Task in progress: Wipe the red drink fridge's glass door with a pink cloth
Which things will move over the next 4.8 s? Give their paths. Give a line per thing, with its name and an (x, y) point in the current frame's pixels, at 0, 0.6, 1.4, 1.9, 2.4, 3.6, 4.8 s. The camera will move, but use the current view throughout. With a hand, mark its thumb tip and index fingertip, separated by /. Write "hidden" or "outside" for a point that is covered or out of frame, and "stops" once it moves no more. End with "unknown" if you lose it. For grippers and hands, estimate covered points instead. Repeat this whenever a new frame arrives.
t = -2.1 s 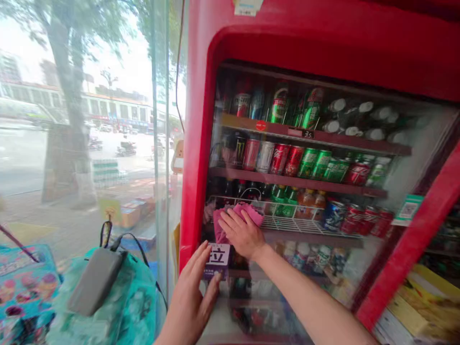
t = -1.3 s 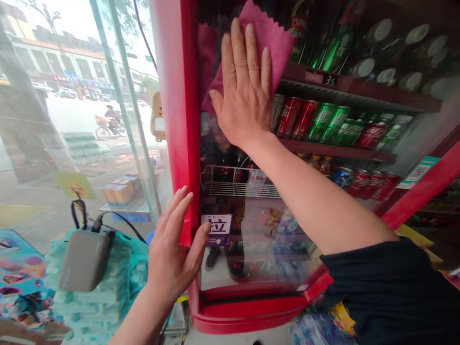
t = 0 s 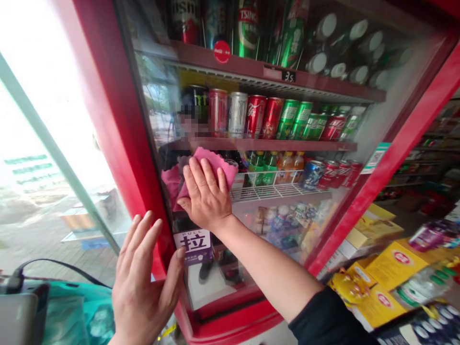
pink cloth: (206, 175) (250, 159) (229, 139) (174, 130) (256, 107) (338, 109) (412, 105)
left hand: (182, 249)/(163, 218) (168, 247)/(137, 214) (165, 244)/(133, 203) (178, 223)/(137, 177) (231, 183)/(214, 137) (315, 167)/(317, 128) (363, 160)/(386, 121)
right hand: (177, 198)/(181, 168) (228, 171)/(239, 143) (207, 158)/(217, 121) (144, 156)/(130, 115) (231, 133)/(237, 87) (319, 128)/(333, 90) (389, 111)/(419, 82)

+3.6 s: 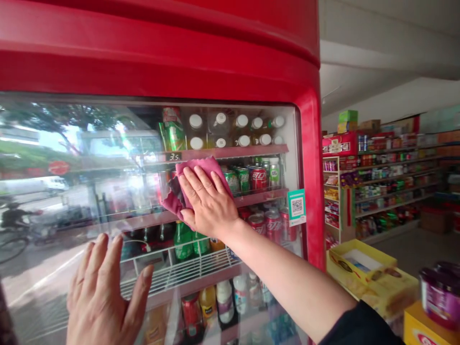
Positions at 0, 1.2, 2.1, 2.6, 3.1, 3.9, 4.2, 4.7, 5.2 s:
pink cloth: (200, 186) (288, 163) (292, 244) (295, 192) (293, 198) (269, 216) (231, 222) (228, 226) (163, 237)
left hand: (149, 270)/(120, 233) (215, 246)/(196, 211) (226, 250)/(209, 218) unknown
right hand: (182, 208)/(179, 175) (272, 171)/(281, 146) (277, 257)/(281, 232) (275, 196)/(291, 174) (274, 203)/(292, 182) (250, 226)/(269, 203) (209, 240)/(223, 211) (210, 238)/(226, 210) (142, 261)/(149, 227)

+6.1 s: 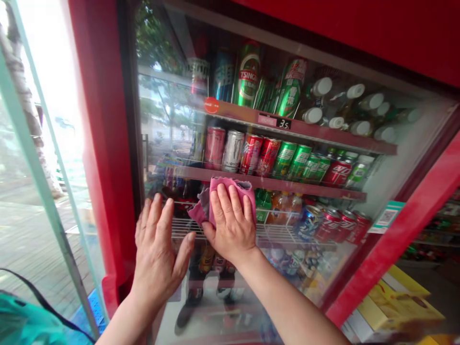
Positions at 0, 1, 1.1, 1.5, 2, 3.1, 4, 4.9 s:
pink cloth: (231, 201) (184, 174) (174, 153) (170, 218) (225, 224) (268, 232) (334, 231) (364, 228)
left hand: (191, 232)/(171, 201) (135, 277)/(108, 241) (130, 278)/(103, 243) (132, 279)/(108, 245) (157, 283)/(139, 249) (246, 248)/(245, 220) (300, 249)/(312, 223) (303, 250)/(314, 226)
right hand: (206, 221)/(212, 192) (155, 190)/(161, 157) (142, 169)/(150, 132) (138, 237)/(144, 210) (204, 231)/(226, 211) (248, 242)/(253, 222) (314, 240)/(322, 220) (342, 233)/(365, 219)

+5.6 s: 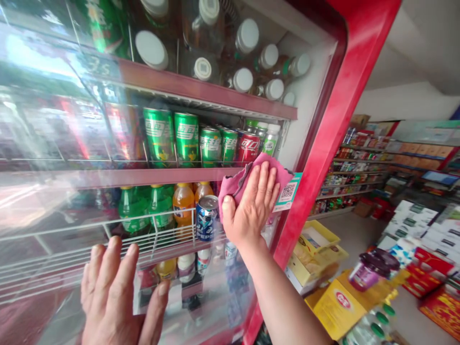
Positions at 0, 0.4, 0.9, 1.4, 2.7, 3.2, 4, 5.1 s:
pink cloth: (256, 184) (249, 187) (132, 220) (169, 211) outside outside outside hidden
left hand: (161, 276)/(133, 249) (156, 278)/(122, 253) (70, 312)/outside unknown
right hand: (228, 196)/(259, 166) (221, 206)/(243, 171) (87, 252)/(101, 202) (135, 223)/(179, 183) outside unknown

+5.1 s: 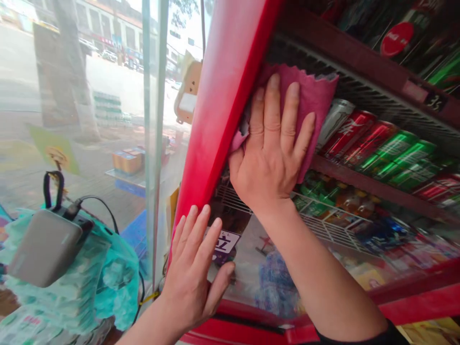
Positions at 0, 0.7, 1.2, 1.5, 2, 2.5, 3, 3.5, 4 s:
pink cloth: (287, 120) (262, 177) (394, 70) (433, 81) (397, 90) outside outside outside outside
right hand: (241, 138)/(252, 85) (222, 186)/(229, 150) (323, 95)/(398, 4) (350, 102)/(452, 16) (339, 119)/(392, 40) (402, 142)/outside outside outside outside

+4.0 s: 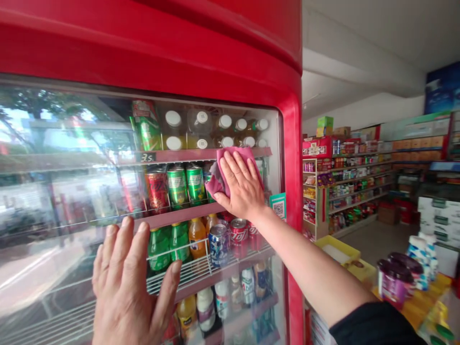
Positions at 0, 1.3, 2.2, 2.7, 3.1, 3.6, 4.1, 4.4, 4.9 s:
pink cloth: (236, 172) (228, 158) (269, 130) (217, 126) (264, 127) (260, 133) (264, 138) (263, 133) (265, 134)
left hand: (173, 261)/(145, 224) (182, 250)/(157, 212) (176, 247)/(148, 208) (150, 251)/(120, 212) (152, 249)/(122, 211) (160, 255)/(133, 215) (151, 261)/(121, 223) (148, 262)/(118, 226) (161, 257)/(135, 222)
right hand: (216, 192)/(220, 160) (205, 176)/(216, 140) (256, 135)/(268, 113) (209, 148)/(204, 112) (256, 133)/(266, 112) (253, 134)/(258, 119) (261, 130)/(269, 123) (262, 130)/(265, 115) (262, 132)/(267, 120)

